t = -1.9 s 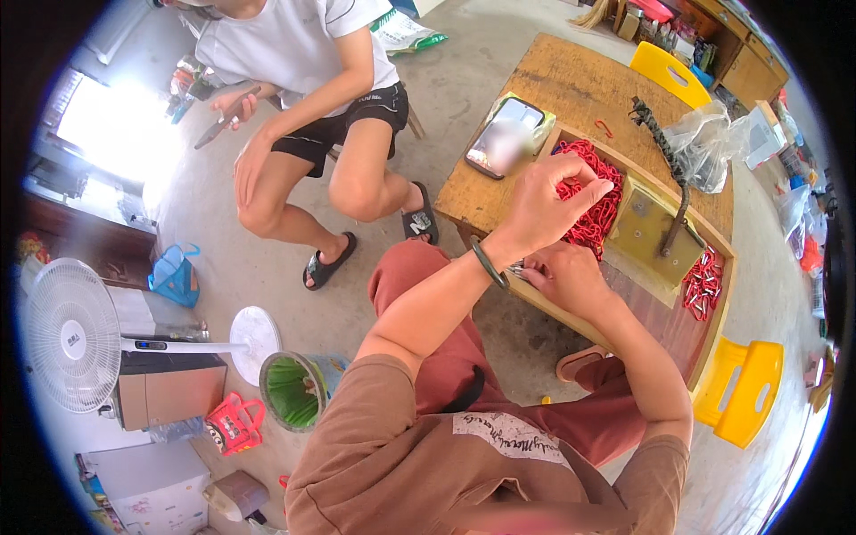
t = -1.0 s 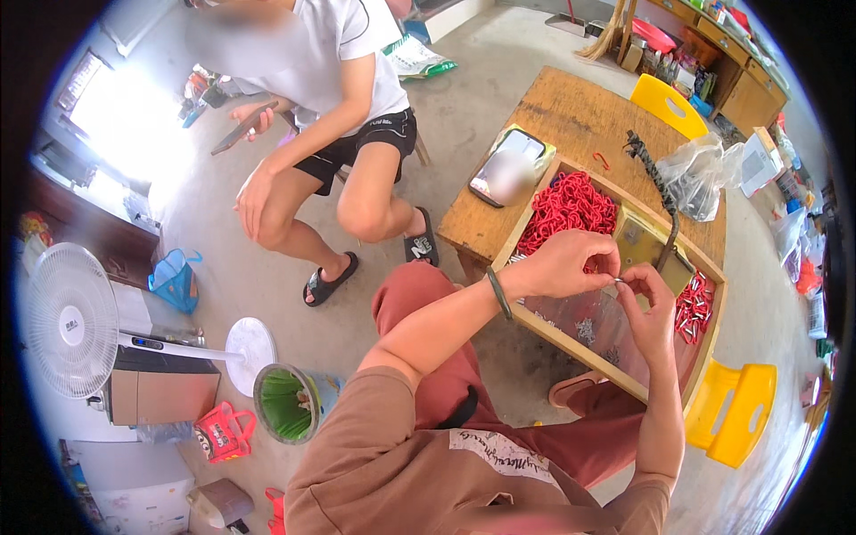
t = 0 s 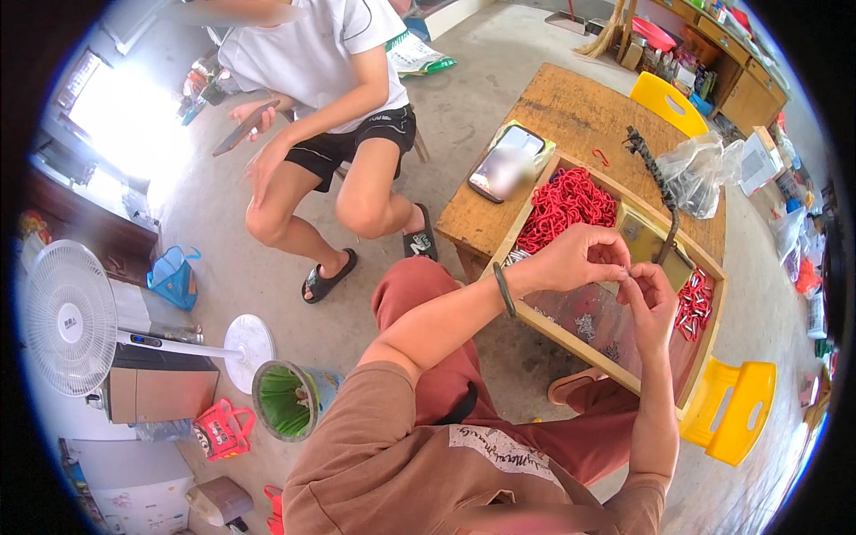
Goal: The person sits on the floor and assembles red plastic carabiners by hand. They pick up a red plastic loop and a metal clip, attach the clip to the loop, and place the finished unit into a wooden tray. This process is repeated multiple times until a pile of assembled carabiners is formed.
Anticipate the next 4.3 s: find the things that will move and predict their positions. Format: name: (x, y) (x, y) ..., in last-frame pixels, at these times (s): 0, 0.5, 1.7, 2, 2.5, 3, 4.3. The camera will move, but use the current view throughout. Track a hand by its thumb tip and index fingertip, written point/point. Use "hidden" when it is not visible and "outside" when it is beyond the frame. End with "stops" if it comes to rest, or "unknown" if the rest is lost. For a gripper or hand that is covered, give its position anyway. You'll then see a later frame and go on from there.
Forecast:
silver metal gate clip: (627, 273) (627, 270) (626, 239) (627, 235) (628, 247) (628, 258) hidden
left hand: (621, 279)/(622, 269) (623, 271)/(623, 263) (623, 244)/(626, 239) (622, 241)/(624, 236) (619, 244)/(622, 240) (621, 261)/(624, 256) (602, 232)/(610, 228)
right hand: (627, 278)/(627, 273) (624, 278)/(622, 274) (639, 339)/(644, 327) (640, 343)/(645, 330) (642, 342)/(644, 331) (627, 342)/(628, 337) (630, 264)/(630, 254)

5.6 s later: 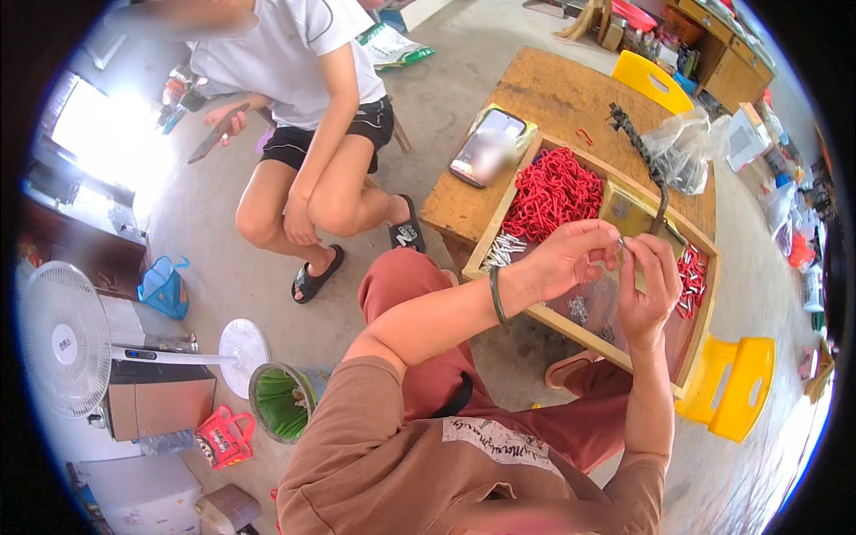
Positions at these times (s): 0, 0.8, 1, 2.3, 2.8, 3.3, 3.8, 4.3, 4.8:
silver metal gate clip: (621, 243) (611, 245) (613, 243) (605, 243) (600, 230) (597, 229) (595, 227) (607, 250) (608, 250)
left hand: (608, 233)/(613, 236) (602, 250)/(605, 238) (606, 250)/(610, 238) (601, 246)/(603, 245) (593, 230)/(597, 228) (591, 228)/(594, 228) (591, 227)/(592, 225) (598, 247)/(601, 248) (600, 249)/(602, 248)
right hand: (629, 248)/(632, 239) (622, 252)/(622, 244) (631, 250)/(629, 239) (615, 253)/(615, 241) (592, 300)/(593, 296) (574, 306)/(576, 303) (569, 297)/(570, 293) (617, 251)/(614, 247) (615, 250)/(614, 245)

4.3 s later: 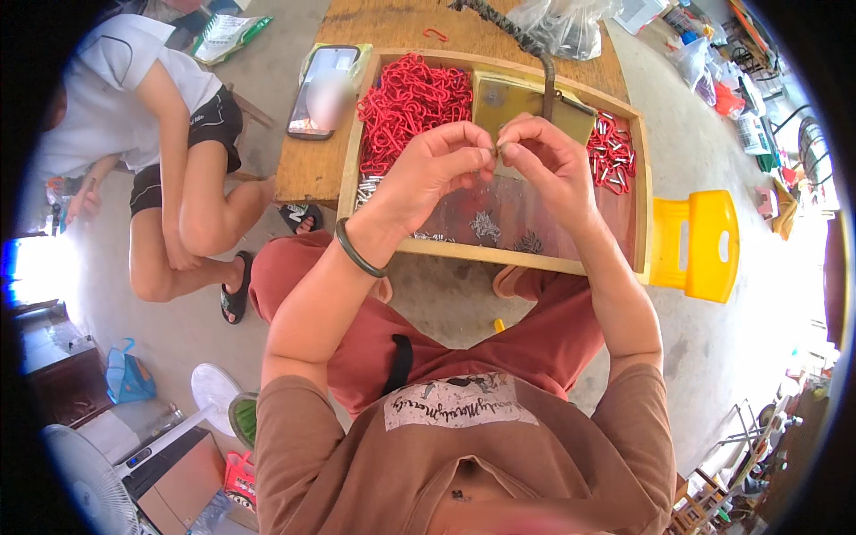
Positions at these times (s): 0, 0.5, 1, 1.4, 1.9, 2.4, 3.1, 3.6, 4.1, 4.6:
silver metal gate clip: (494, 151) (493, 152) (484, 138) (484, 136) (493, 137) (503, 146) (499, 150) (485, 141) (491, 142) (503, 92)
left hand: (480, 152)/(485, 151) (482, 153)/(486, 151) (478, 144)/(478, 140) (475, 141)/(474, 133) (477, 145)/(476, 136) (484, 154)/(480, 146) (480, 155)/(487, 146) (482, 151)/(480, 141) (491, 152)/(491, 139) (457, 89)/(446, 73)
right hand: (506, 149)/(502, 145) (503, 148)/(499, 143) (504, 142)/(502, 131) (494, 135)/(492, 135) (504, 138)/(502, 135) (511, 147)/(509, 148) (509, 153)/(509, 153) (511, 144)/(504, 125) (503, 143)/(499, 130) (512, 90)/(506, 88)

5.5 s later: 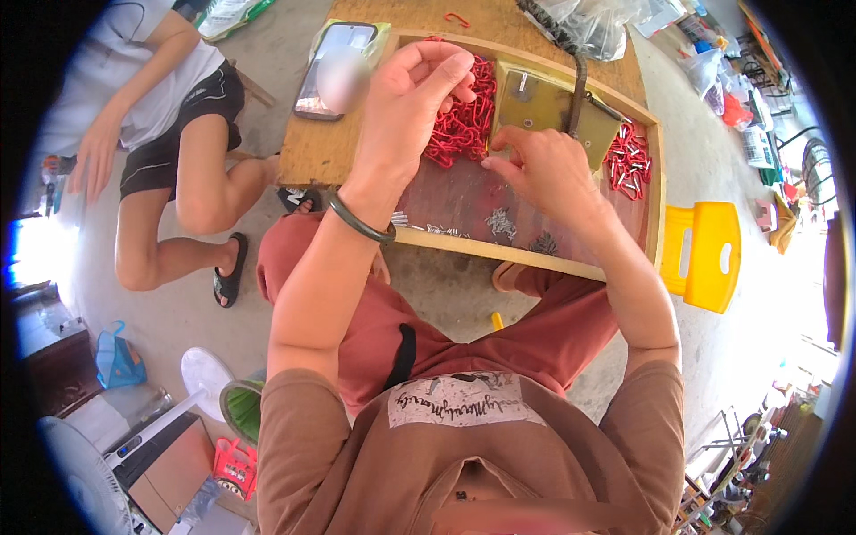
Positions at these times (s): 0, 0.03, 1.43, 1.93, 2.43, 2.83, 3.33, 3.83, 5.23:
red carabiner loop: hidden hidden (539, 113) (537, 93) (533, 81) stops
left hand: (467, 58)/(466, 60) (469, 59)/(468, 60) (529, 119)/(523, 115) (528, 101)/(522, 106) (521, 73)/(502, 70) (523, 89)/(499, 80) (522, 89)/(503, 82) (521, 89)/(503, 84) (515, 94)/(486, 103)
right hand: (500, 156)/(504, 146) (497, 160)/(502, 150) (546, 95)/(540, 87) (540, 117)/(551, 72) (533, 98)/(544, 55) (529, 97)/(531, 58) (528, 98)/(531, 58) (528, 98)/(534, 59) (537, 76)/(541, 60)

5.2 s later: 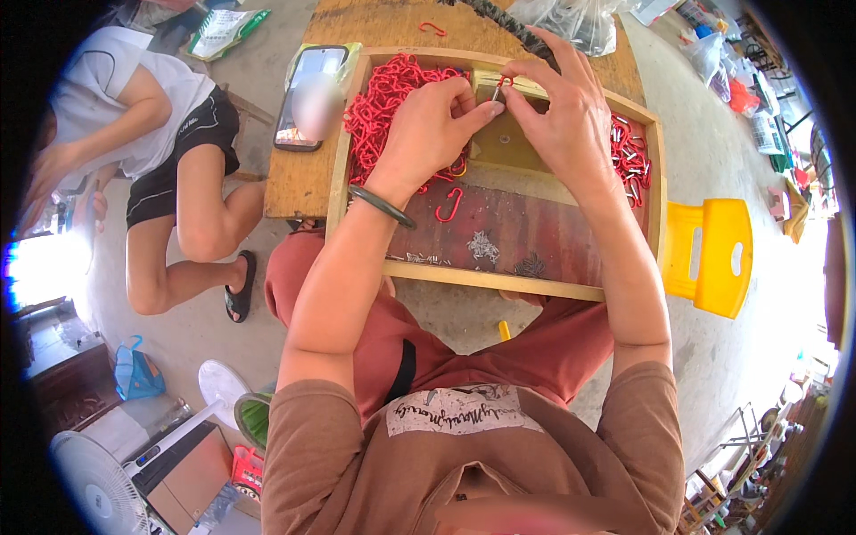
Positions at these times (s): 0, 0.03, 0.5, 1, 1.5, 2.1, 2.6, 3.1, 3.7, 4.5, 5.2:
metal press lever with wrapped handle: (507, 21) (507, 22) (508, 22) (506, 21) (480, 63) (471, 66) stops
left hand: (492, 107)/(461, 119) (491, 107)/(461, 120) (493, 109)/(460, 119) (496, 110)/(463, 120) (496, 105)/(464, 67) (485, 113)/(448, 61) stops
right hand: (509, 86)/(512, 68) (509, 86)/(512, 67) (510, 89)/(511, 65) (531, 85)/(535, 44) (510, 95)/(497, 54) (505, 95)/(499, 50) (506, 97)/(508, 59) (508, 98)/(511, 61) (507, 98)/(510, 61) (459, 247)/(459, 235) (433, 256)/(431, 248)

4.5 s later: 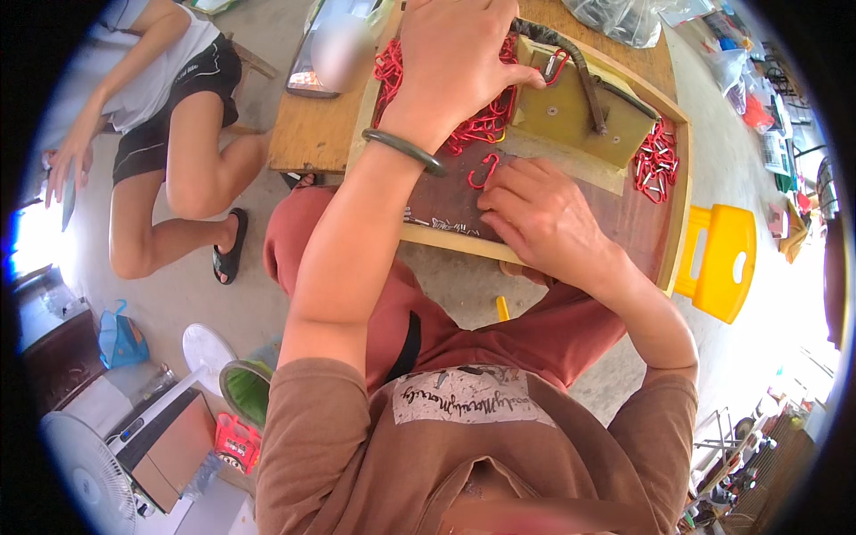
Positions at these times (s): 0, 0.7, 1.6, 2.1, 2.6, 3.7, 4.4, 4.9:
red carabiner loop: (556, 67) (553, 66) (550, 71) (552, 72) (549, 72) (677, 141) hidden hidden
metal press lever with wrapped handle: (524, 28) (521, 29) (523, 30) (524, 28) (524, 29) outside stops
left hand: (537, 77)/(509, 25) (531, 74)/(504, 19) (536, 75)/(503, 21) (541, 73)/(503, 19) (535, 76)/(504, 22) (565, 74)/(530, 6) (544, 103)/(532, 74) (566, 138)/(560, 113)
right hand: (491, 218)/(495, 205) (460, 226)/(459, 216) (562, 60)/(560, 48) (562, 58)/(558, 45) (554, 53)/(555, 31) (682, 137)/(676, 127) (636, 143)/(644, 112) (633, 128)/(637, 108)

